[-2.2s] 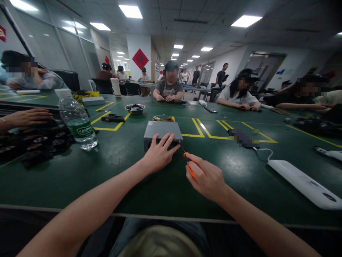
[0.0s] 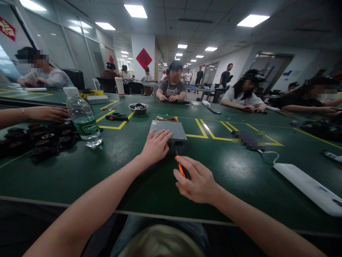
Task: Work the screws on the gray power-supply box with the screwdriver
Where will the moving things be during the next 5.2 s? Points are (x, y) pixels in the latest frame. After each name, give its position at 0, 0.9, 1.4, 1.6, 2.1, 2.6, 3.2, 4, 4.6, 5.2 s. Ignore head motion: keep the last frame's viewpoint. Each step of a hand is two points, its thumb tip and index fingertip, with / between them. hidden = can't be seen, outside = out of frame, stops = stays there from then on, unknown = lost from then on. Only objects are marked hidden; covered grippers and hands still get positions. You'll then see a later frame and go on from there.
orange and black screwdriver: (180, 166) (180, 159) (180, 158) (179, 159) (181, 158) (179, 161) (180, 162) (177, 166) (194, 166) (196, 166)
right hand: (177, 181)/(175, 174) (176, 172)/(180, 163) (181, 168)/(181, 162) (182, 170)/(176, 163) (181, 168)/(181, 162) (177, 170)/(180, 162) (179, 171)/(180, 164) (177, 172)/(177, 166) (194, 174)/(196, 169) (198, 173)/(200, 168)

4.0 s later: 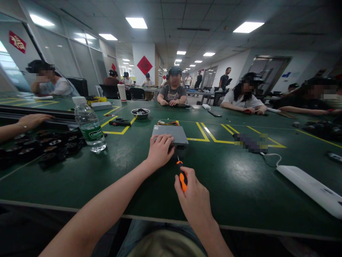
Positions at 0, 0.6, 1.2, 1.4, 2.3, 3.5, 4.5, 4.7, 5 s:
orange and black screwdriver: (181, 170) (197, 170) (199, 169) (201, 169) (202, 169) (198, 165) (203, 164) stops
left hand: (173, 147)/(175, 140) (173, 147)/(175, 140) (172, 147)/(175, 140) (172, 147)/(175, 140) (172, 148)/(175, 140) (172, 148)/(175, 140) (179, 158)/(187, 150) stops
right hand: (181, 176)/(181, 170) (197, 178)/(199, 172) (201, 177)/(203, 172) (204, 177)/(205, 172) (206, 176)/(205, 171) (201, 172)/(199, 168) (207, 170)/(205, 166) (202, 172)/(202, 164) (203, 171)/(202, 166)

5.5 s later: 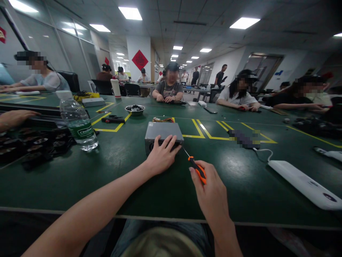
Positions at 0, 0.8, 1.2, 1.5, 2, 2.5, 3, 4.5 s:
orange and black screwdriver: (194, 164) (186, 167) (184, 164) (179, 165) (176, 163) (176, 163) (176, 169) (180, 165)
left hand: (174, 155)/(181, 146) (166, 144)/(168, 132) (167, 144)/(169, 134) stops
right hand: (195, 169)/(195, 164) (189, 175)/(188, 168) (187, 172)/(185, 166) (180, 175)/(180, 162) (176, 174)/(176, 163) (178, 174)/(177, 164) (173, 174)/(177, 170) (182, 169)/(180, 165)

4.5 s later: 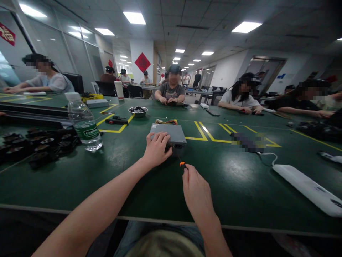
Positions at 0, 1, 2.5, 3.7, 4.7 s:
orange and black screwdriver: (184, 167) (185, 166) (197, 167) (199, 163) (195, 155)
right hand: (187, 171)/(184, 168) (188, 169)/(185, 169) (198, 173)/(195, 166) (203, 171)/(200, 164) (192, 159)/(194, 152)

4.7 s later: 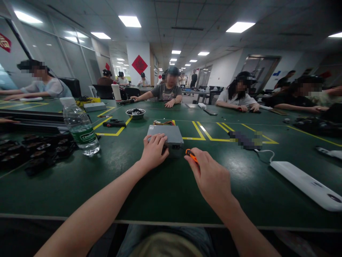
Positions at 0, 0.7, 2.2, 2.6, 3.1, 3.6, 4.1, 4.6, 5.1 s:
orange and black screwdriver: (191, 155) (194, 164) (200, 157) (204, 157) (187, 166) (185, 165) (178, 169) (179, 169) (181, 165)
left hand: (167, 148)/(168, 139) (168, 149)/(169, 138) (174, 159)/(183, 149) (171, 159)/(178, 155) (165, 146)/(169, 136) stops
right hand: (188, 159)/(190, 152) (194, 172)/(188, 171) (201, 164)/(197, 159) (204, 163)/(205, 160) (190, 174)/(186, 175) (186, 173)/(183, 174) (177, 179)/(171, 181) (178, 176)/(174, 178) (180, 172)/(173, 171)

